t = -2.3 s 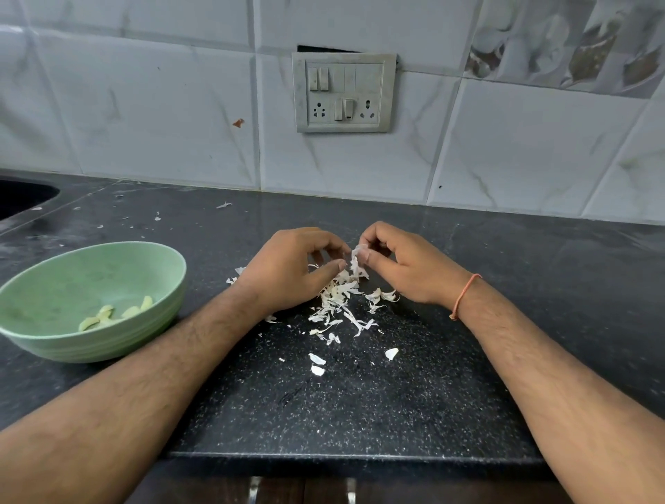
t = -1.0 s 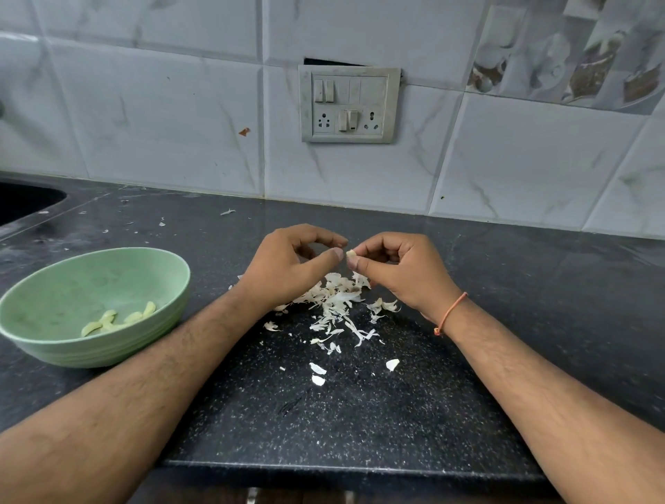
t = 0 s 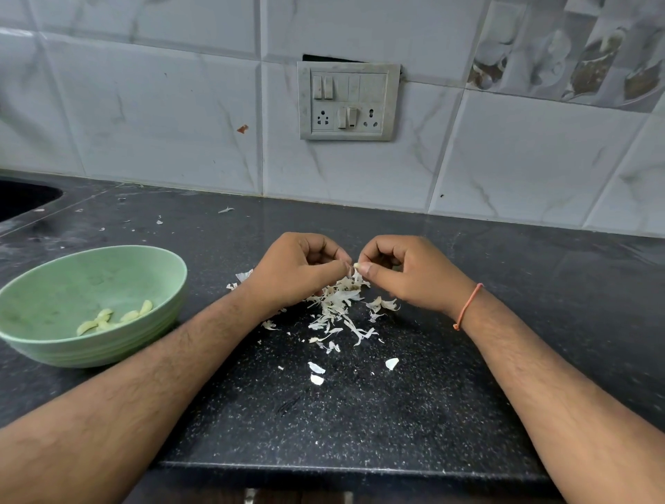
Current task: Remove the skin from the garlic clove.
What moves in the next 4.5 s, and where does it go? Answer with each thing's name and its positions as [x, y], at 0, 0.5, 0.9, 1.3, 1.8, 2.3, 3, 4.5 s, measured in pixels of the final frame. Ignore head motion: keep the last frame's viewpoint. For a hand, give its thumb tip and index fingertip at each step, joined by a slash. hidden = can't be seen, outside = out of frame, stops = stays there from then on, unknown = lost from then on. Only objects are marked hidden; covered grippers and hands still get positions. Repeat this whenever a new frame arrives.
small garlic clove: [355, 267] [354, 248] hidden hidden hidden [348, 246] [345, 244] [346, 254]
left hand: [346, 266]/[347, 268] [350, 264]/[349, 264] [335, 257]/[342, 251] [313, 242]/[330, 251] [348, 257]/[344, 251] [350, 245]/[343, 244] [340, 246]/[339, 249] [339, 251]/[348, 250]
right hand: [361, 267]/[364, 272] [360, 247]/[359, 252] [386, 276]/[389, 280] [386, 265]/[385, 271] [372, 274]/[372, 276] [357, 245]/[354, 249] [350, 252]/[349, 254] [351, 255]/[350, 262]

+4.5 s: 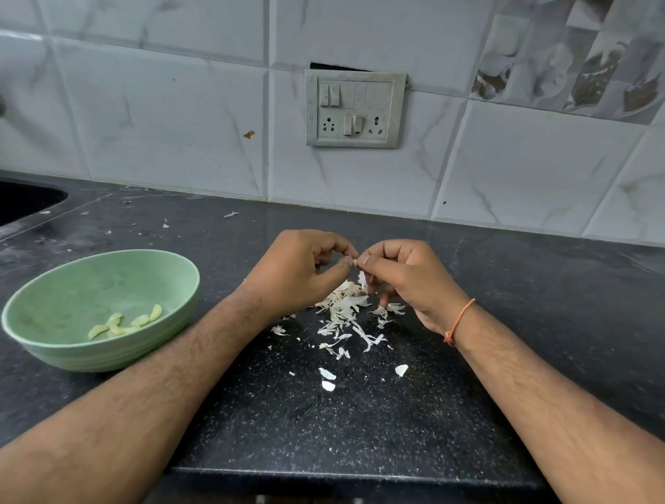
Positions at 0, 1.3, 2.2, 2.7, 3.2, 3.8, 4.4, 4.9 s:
small garlic clove: [355, 261] [354, 251] [356, 260] [352, 264] [358, 259] [357, 255] [360, 252] [366, 250]
left hand: [349, 258]/[358, 256] [355, 252]/[356, 252] [349, 263]/[351, 259] [348, 257]/[346, 264] [353, 247]/[353, 257] [348, 244]/[350, 253] [347, 248]/[351, 252] [353, 250]/[354, 252]
right hand: [360, 261]/[358, 268] [362, 258]/[359, 250] [360, 267]/[360, 257] [361, 273]/[355, 263] [365, 263]/[362, 253] [363, 259]/[356, 266] [361, 262]/[358, 262] [364, 259]/[362, 260]

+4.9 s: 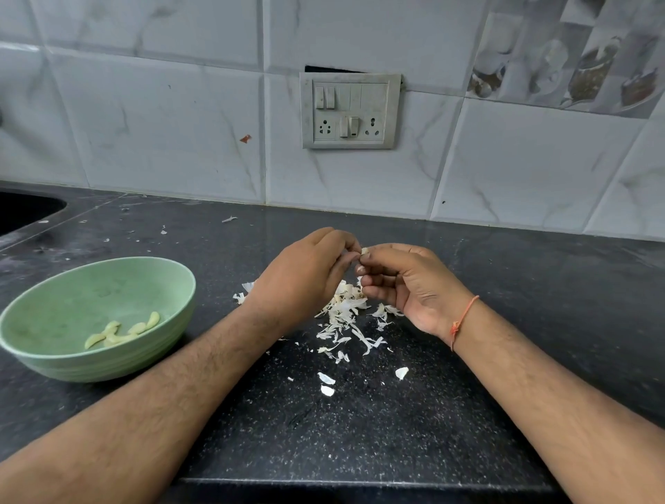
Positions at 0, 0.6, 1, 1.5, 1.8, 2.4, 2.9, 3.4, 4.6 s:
small garlic clove: [364, 251] [363, 253] [364, 255] [353, 252] [361, 248] [354, 251] [352, 254] [354, 247] [348, 250]
right hand: [361, 261]/[360, 262] [362, 259]/[359, 263] [364, 262]/[361, 264] [361, 259]/[354, 250] [358, 258]/[358, 237] [356, 258]/[357, 246] [355, 261]/[353, 251] [360, 257]/[359, 245] [354, 261]/[349, 255]

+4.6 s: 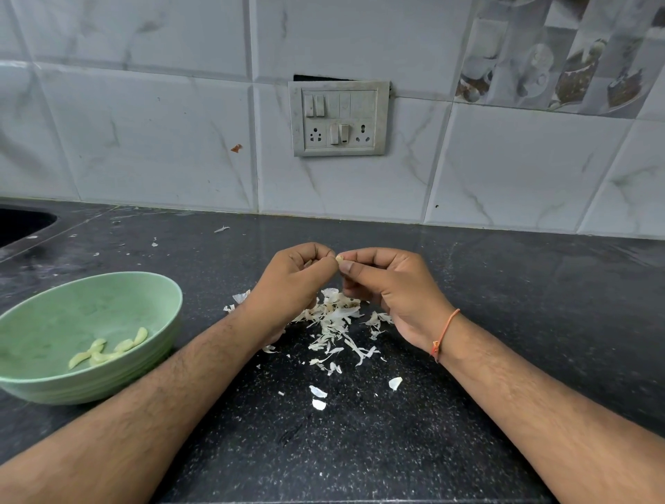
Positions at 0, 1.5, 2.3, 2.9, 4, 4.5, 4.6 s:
small garlic clove: [339, 259] [342, 263] [345, 255] [338, 248] [350, 261] stops
left hand: [331, 263]/[335, 273] [341, 262]/[345, 269] [338, 255]/[342, 257] [331, 251]/[336, 251] [340, 259]/[346, 261] [346, 264]/[351, 259] [346, 265]/[351, 259]
right hand: [345, 270]/[340, 264] [350, 273]/[347, 271] [355, 264]/[354, 268] [347, 301]/[353, 298] [361, 270]/[362, 272] stops

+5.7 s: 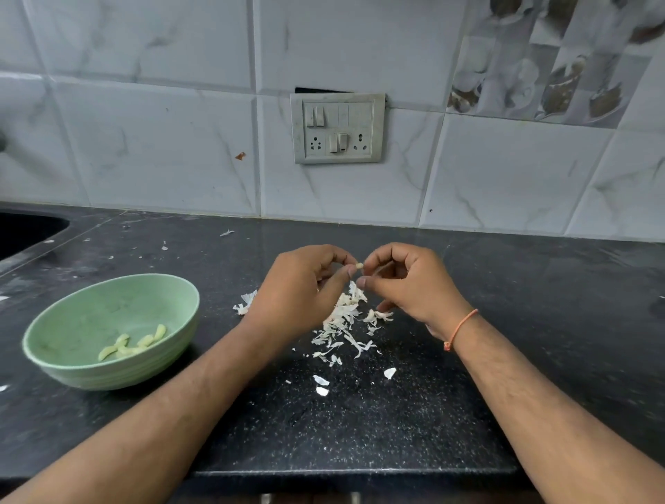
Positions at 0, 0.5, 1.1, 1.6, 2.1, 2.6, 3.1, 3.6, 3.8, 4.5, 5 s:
small garlic clove: [359, 266] [262, 261] hidden hidden hidden hidden hidden hidden hidden hidden hidden
slender garlic clove: hidden hidden hidden hidden hidden hidden hidden [370, 275] [347, 263] stops
left hand: [351, 269]/[354, 267] [258, 264]/[258, 259] [100, 242]/[136, 224] [323, 254]/[319, 220] [336, 257]/[333, 224] [345, 271]/[343, 247] [334, 255]/[340, 249] [343, 271]/[341, 244] [346, 272]/[339, 246] [340, 274]/[338, 250] [341, 268]/[335, 245]
right hand: [358, 283]/[366, 273] [273, 271]/[286, 245] [206, 297]/[215, 280] [357, 273]/[359, 266] [342, 271]/[341, 270] [355, 275]/[353, 276] [392, 301]/[395, 306] [373, 270]/[376, 276] [352, 262]/[349, 263] [351, 278]/[346, 279] [347, 275]/[343, 273]

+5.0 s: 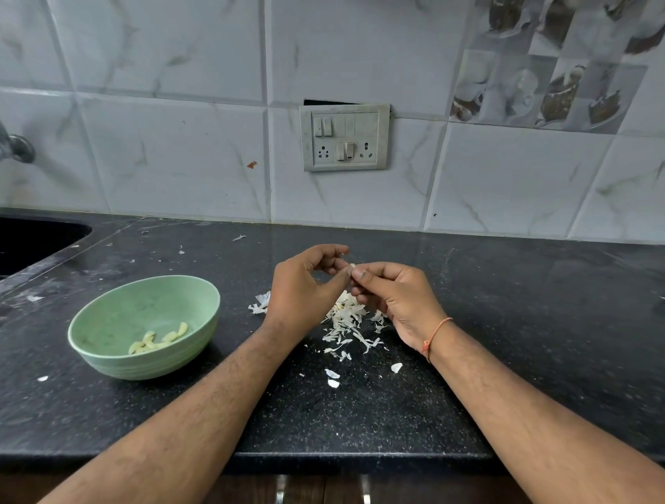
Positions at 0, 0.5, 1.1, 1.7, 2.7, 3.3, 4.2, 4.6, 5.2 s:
slender garlic clove: [352, 267] [367, 253] [357, 268] [352, 270] [348, 275] [349, 275] [354, 265] stops
left hand: [349, 269]/[344, 248] [353, 287]/[352, 248] [352, 271]/[353, 253] [349, 271]/[348, 247] [348, 278]/[344, 254] [350, 278]/[350, 257] [338, 274]/[346, 255] [351, 265]/[349, 267] [349, 264]/[352, 267]
right hand: [355, 275]/[352, 274] [366, 259]/[361, 263] [360, 271]/[354, 279] [356, 274]/[358, 273] [354, 281]/[351, 274] [354, 278]/[351, 275] [361, 272]/[357, 267] stops

